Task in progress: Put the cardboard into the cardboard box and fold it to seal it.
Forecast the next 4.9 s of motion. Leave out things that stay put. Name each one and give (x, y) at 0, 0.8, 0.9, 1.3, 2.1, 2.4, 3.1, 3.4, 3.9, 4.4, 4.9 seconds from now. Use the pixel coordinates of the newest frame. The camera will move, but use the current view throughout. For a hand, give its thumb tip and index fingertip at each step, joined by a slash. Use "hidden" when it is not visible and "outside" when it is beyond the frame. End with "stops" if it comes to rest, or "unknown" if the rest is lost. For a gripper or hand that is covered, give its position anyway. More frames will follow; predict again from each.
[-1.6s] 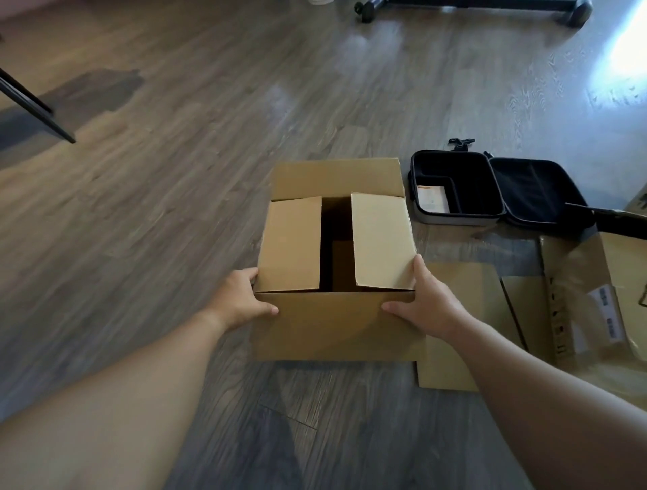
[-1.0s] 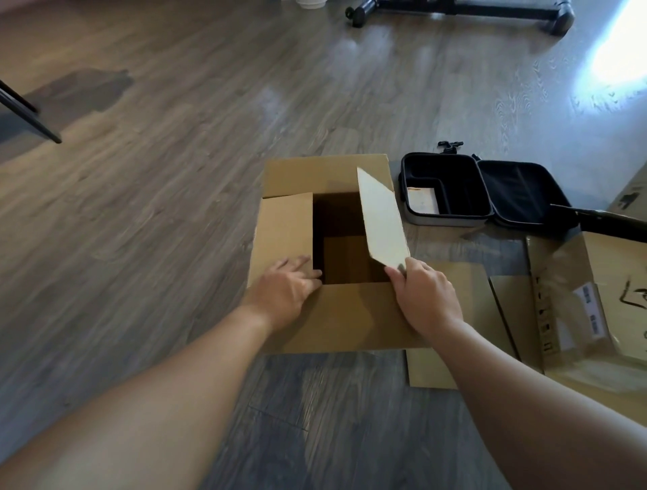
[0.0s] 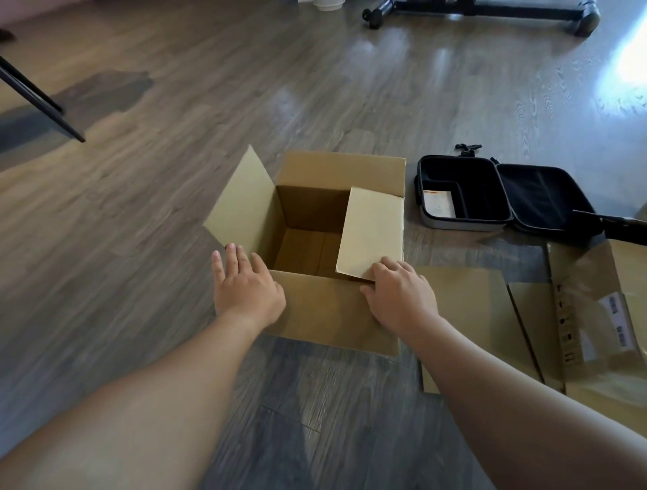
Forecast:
plain brown cardboard box: (326, 248) (316, 241) (317, 243) (316, 243) (292, 255) (288, 255) stops
flat cardboard sheets: (473, 325) (473, 325) (473, 325) (473, 325) (473, 325) (473, 325) (468, 329) (470, 329) (466, 334) (493, 305) (527, 246)
left hand: (273, 277)/(251, 251) (286, 283)/(253, 269) (286, 283)/(253, 269) (288, 286)/(251, 270) (236, 300)/(233, 293) (306, 284)/(304, 255) (441, 357)/(432, 354) (453, 358)/(439, 348) (444, 349)/(429, 339) (441, 322)/(445, 318) (471, 273)/(474, 269)
right hand: (364, 282)/(373, 277) (388, 272)/(393, 289) (362, 290)/(368, 298) (322, 284)/(347, 250) (348, 280)/(356, 272) (388, 274)/(395, 257) (506, 367)/(522, 366) (499, 365)/(516, 369) (505, 368)/(511, 363) (537, 333)/(537, 318) (581, 281)/(578, 276)

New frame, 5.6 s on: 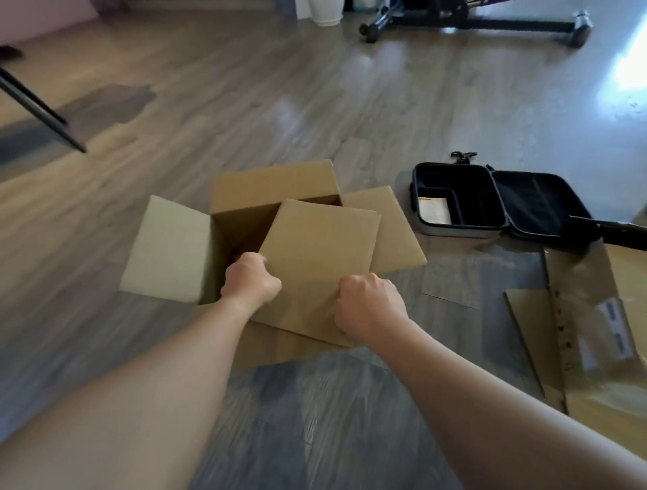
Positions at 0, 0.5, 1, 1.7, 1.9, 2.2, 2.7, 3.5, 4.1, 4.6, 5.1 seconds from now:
plain brown cardboard box: (268, 258) (268, 258) (268, 258) (268, 258) (268, 258) (268, 258) (283, 262) (283, 253) (287, 255) (337, 251) (347, 262)
flat cardboard sheets: (315, 268) (303, 272) (294, 270) (267, 257) (265, 256) (267, 254) (275, 266) (275, 266) (275, 266) hidden hidden
left hand: (268, 281)/(263, 258) (262, 289)/(214, 290) (252, 297)/(229, 305) (231, 261)/(218, 247) (258, 278)/(235, 253) (239, 297)/(228, 258) (206, 282)/(192, 270) (201, 258)/(175, 231) (204, 309)/(218, 275) (251, 291)/(265, 289) (288, 283)/(272, 268)
right hand: (350, 298)/(351, 304) (351, 271)/(351, 265) (337, 250)/(356, 229) (333, 286)/(356, 268) (334, 281)/(360, 283) (334, 281)/(363, 284) (351, 269)/(373, 261) (346, 239)/(357, 199) (383, 289)/(346, 268) (415, 268)/(428, 284) (417, 288)/(418, 278)

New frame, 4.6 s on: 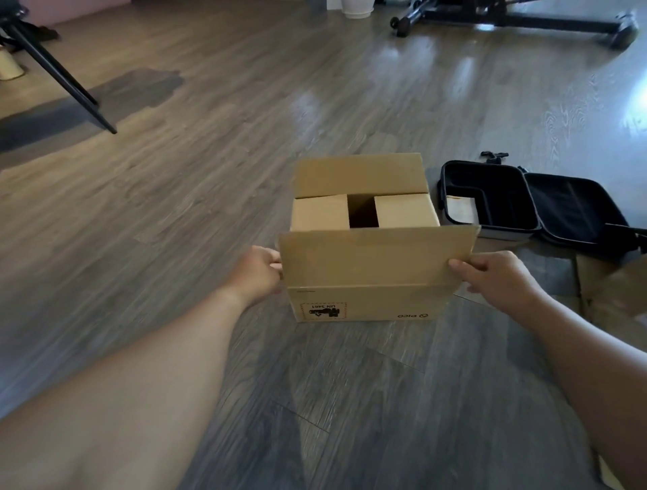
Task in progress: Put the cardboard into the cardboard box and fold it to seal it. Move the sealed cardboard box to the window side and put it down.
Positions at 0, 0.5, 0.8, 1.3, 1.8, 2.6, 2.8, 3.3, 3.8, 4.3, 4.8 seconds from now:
plain brown cardboard box: (366, 242) (380, 254) (404, 261) (456, 287) (461, 295) (418, 267) (370, 211) hidden hidden hidden hidden
left hand: (279, 276)/(293, 275) (315, 271)/(299, 256) (329, 284)/(316, 252) (360, 297)/(357, 266) (377, 278)/(367, 254) (332, 253)/(335, 233) (275, 219)/(283, 208) unknown
right hand: (448, 264)/(459, 281) (448, 285)/(449, 274) (474, 266)/(478, 260) (537, 246)/(591, 219) (520, 295)/(530, 273) (453, 260)/(468, 237) (409, 212)/(421, 189) unknown

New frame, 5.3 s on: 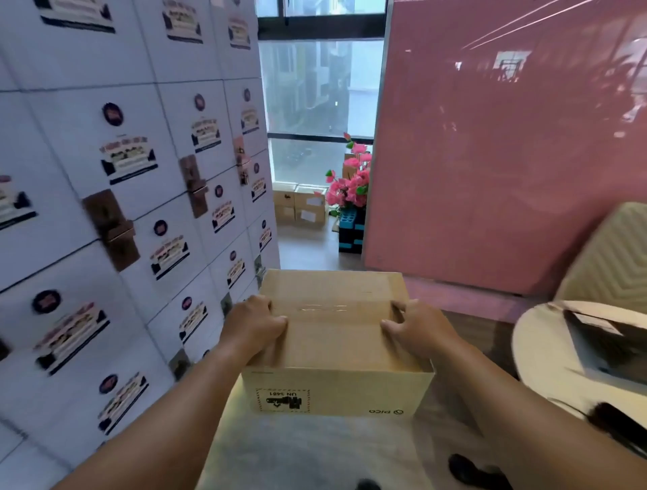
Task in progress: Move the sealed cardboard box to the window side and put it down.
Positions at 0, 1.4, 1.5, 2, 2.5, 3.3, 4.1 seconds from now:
plain brown cardboard box: (337, 339) (317, 162) (316, 160) (303, 148) (294, 148) (284, 167) (282, 172)
left hand: (287, 316)/(278, 320) (300, 156)/(297, 157) (299, 153)/(296, 154) (288, 144)/(286, 144) (280, 143)/(278, 144) (273, 166)/(271, 164) (271, 171)/(270, 169)
right hand: (378, 320)/(388, 309) (330, 155)/(334, 157) (329, 152)/(332, 153) (315, 145)/(317, 144) (305, 145)/(305, 145) (295, 167)/(295, 168) (292, 172)/(293, 173)

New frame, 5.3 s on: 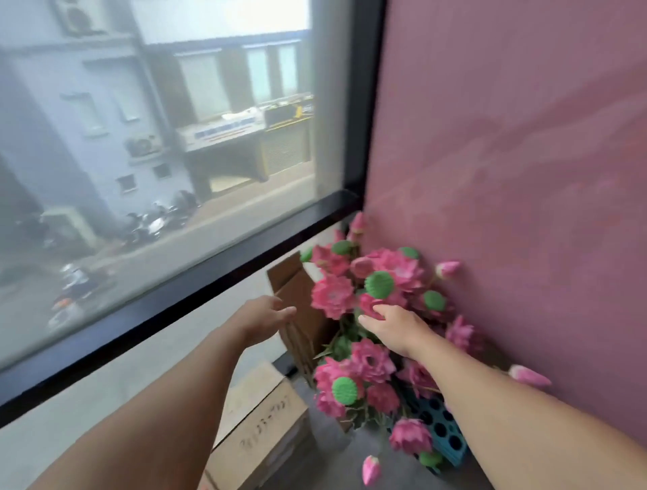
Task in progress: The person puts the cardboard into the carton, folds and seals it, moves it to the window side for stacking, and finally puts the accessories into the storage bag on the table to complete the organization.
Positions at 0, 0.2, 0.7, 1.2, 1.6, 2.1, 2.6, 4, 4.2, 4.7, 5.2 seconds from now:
left hand: (305, 310)/(292, 313) (409, 323)/(392, 319) outside outside outside unknown
right hand: (367, 317)/(381, 307) (471, 339)/(478, 335) outside outside outside unknown

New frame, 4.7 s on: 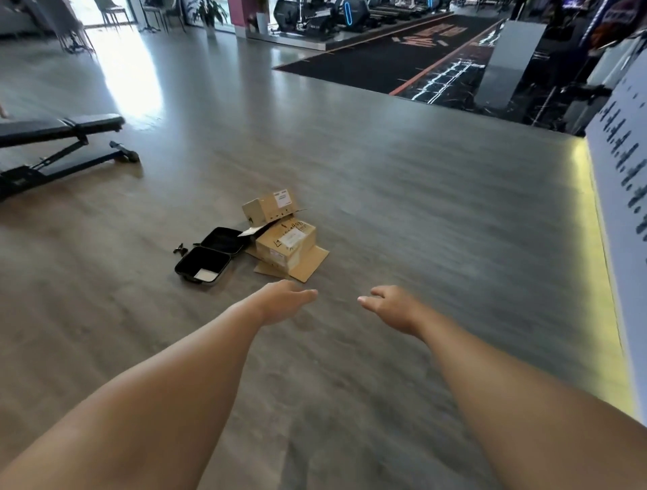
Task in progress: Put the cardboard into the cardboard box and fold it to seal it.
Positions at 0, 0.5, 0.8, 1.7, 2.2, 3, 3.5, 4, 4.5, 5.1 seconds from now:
PICO cardboard box with white shipping label: (269, 209) (269, 209) (269, 209) (269, 209) (271, 209) (290, 196) (298, 198) (297, 198) (295, 187) (306, 180)
left hand: (318, 291)/(304, 294) (347, 189)/(337, 202) (333, 162)/(324, 175) (294, 171)/(293, 180) (273, 207)/(264, 213) (292, 198)/(284, 194) (302, 204)/(296, 204) (295, 203)/(296, 205) (296, 175)/(295, 174) (310, 190)/(309, 187)
right hand: (356, 300)/(370, 293) (367, 191)/(373, 194) (352, 158)/(356, 163) (307, 169)/(308, 172) (291, 204)/(289, 203) (307, 206)/(306, 204) (317, 198)/(318, 194) (313, 197)/(314, 196) (309, 189)/(310, 192) (318, 186)/(319, 186)

